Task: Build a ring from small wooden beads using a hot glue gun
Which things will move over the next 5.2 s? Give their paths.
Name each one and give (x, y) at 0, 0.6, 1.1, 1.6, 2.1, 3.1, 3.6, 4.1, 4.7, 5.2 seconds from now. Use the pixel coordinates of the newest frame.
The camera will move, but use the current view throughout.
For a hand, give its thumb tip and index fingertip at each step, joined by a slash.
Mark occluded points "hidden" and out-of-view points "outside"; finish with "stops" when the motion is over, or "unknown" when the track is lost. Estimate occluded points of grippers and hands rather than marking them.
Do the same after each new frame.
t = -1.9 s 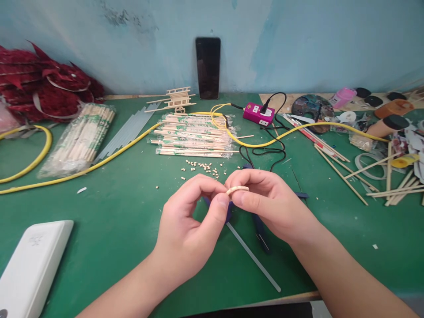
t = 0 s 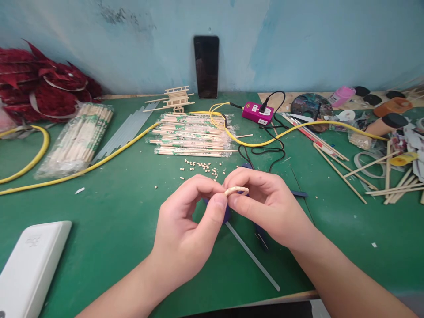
left hand: (222, 191)/(228, 201) (226, 202)/(234, 207) (222, 197)/(229, 207) (216, 182)/(219, 200) (221, 186)/(225, 199) (221, 185)/(224, 198) (228, 194)/(230, 199) (223, 191)/(225, 197) (225, 191)/(227, 197) (235, 193)/(232, 198)
right hand: (224, 193)/(231, 202) (222, 199)/(234, 201) (224, 197)/(232, 203) (239, 203)/(231, 199) (221, 201)/(231, 203) (222, 191)/(230, 195) (226, 192)/(231, 199) (229, 196)/(232, 203) (228, 198)/(230, 192) (230, 189)/(233, 196)

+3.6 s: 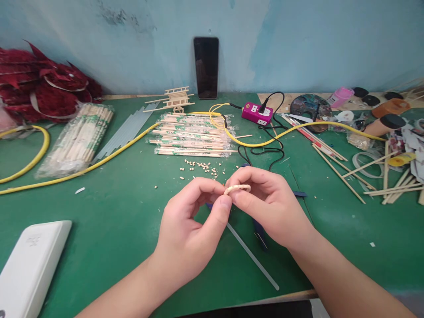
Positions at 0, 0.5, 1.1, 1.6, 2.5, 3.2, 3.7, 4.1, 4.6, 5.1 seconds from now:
wooden bead ring: (237, 189) (235, 190) (237, 189) (239, 186) (240, 194) (233, 194) (238, 201) (240, 203) (241, 206) (243, 207)
left hand: (227, 193)/(229, 199) (223, 190)/(225, 196) (225, 190)/(227, 196) (235, 193)/(231, 197) (233, 204)/(234, 210) (221, 184)/(224, 195) (227, 187)/(226, 202) (230, 192)/(228, 206) (235, 198)/(227, 205) (237, 201)/(231, 206)
right hand: (226, 192)/(231, 198) (228, 195)/(232, 202) (228, 197)/(230, 191) (229, 189)/(233, 195) (229, 195)/(235, 201) (243, 184)/(232, 190) (229, 202)/(227, 200) (228, 208)/(235, 203) (230, 217)/(236, 203) (232, 205)/(239, 204)

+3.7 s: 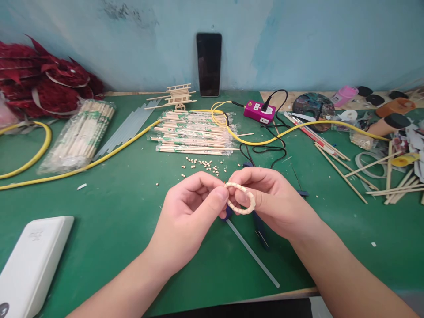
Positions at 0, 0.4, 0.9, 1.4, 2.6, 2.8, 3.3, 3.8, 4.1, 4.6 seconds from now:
wooden bead ring: (240, 198) (242, 200) (243, 203) (245, 204) (229, 191) (200, 171) (223, 177) (227, 177) (230, 178) (232, 185)
left hand: (229, 184)/(228, 199) (232, 189)/(229, 203) (236, 195)/(229, 202) (238, 198)/(233, 203) (217, 176)/(216, 196) (197, 164)/(203, 182) (216, 169)/(216, 183) (222, 173)/(217, 188) (225, 177)/(221, 191) (227, 176)/(231, 191)
right hand: (232, 198)/(229, 197) (230, 205)/(237, 200) (232, 214)/(238, 200) (234, 202)/(241, 201) (260, 158)/(273, 171) (269, 153)/(285, 168) (272, 138)/(273, 167) (260, 152)/(250, 145) (232, 175)/(229, 181) (235, 179)/(238, 195)

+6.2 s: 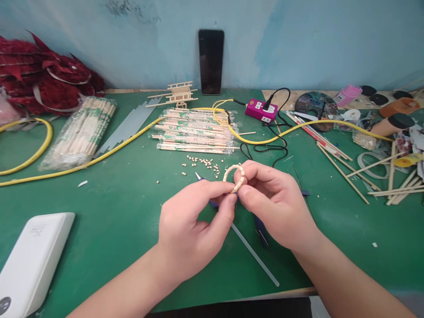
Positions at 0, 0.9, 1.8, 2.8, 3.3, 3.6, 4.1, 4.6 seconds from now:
wooden bead ring: (234, 179) (175, 164) hidden hidden (172, 182) (168, 192) (178, 203) (183, 208)
left hand: (230, 194)/(237, 192) (184, 156)/(189, 167) (168, 146)/(161, 137) (182, 151)/(168, 138) (170, 175)/(155, 161) (166, 186)/(155, 170) (178, 195)/(173, 178) (185, 201)/(182, 184)
right hand: (236, 189)/(241, 195) (267, 152)/(279, 135) (284, 202)/(325, 189) (277, 199)/(309, 180) (282, 202)/(321, 186) (271, 206)/(305, 188) (244, 228)/(247, 208) (267, 246)/(245, 228)

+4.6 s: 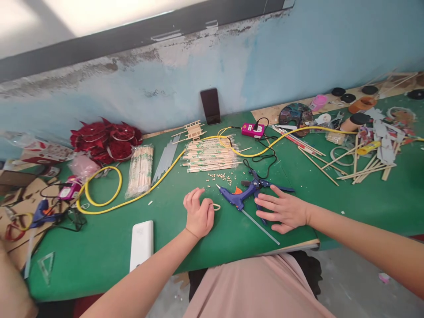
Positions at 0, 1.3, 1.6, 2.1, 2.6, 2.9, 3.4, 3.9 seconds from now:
left hand: (215, 203)/(211, 193) (217, 204)/(214, 194) (217, 204)/(214, 195) (209, 204)/(212, 205) (214, 201)/(211, 194) (215, 201)/(212, 192) (217, 201)/(214, 192) (214, 198)/(209, 190)
right hand: (270, 223)/(255, 214) (305, 226)/(280, 221) (304, 225)/(279, 220) (306, 225)/(279, 219) (308, 224)/(279, 220) (309, 225)/(280, 220) stops

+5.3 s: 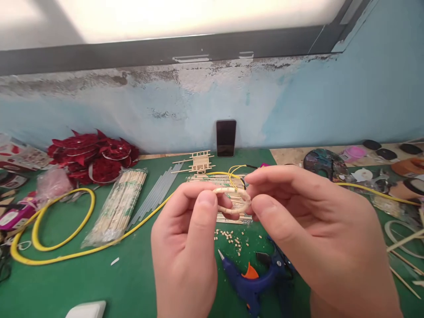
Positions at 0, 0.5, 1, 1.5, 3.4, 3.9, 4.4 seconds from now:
wooden bead ring: (232, 201) (242, 208) (243, 210) (240, 210) hidden (136, 244) (146, 249)
blue hot glue gun: (252, 286) (252, 286) (252, 286) (252, 286) (252, 286) (250, 294) (400, 236)
left hand: (207, 188)/(224, 196) (238, 196)/(243, 191) (238, 196)/(249, 196) (234, 198)/(248, 200) unknown
right hand: (250, 197)/(248, 190) (255, 197)/(253, 210) (253, 201)/(255, 213) (253, 202)/(252, 213) (313, 306)/(293, 282) (266, 284)/(246, 274) (331, 265)/(314, 231)

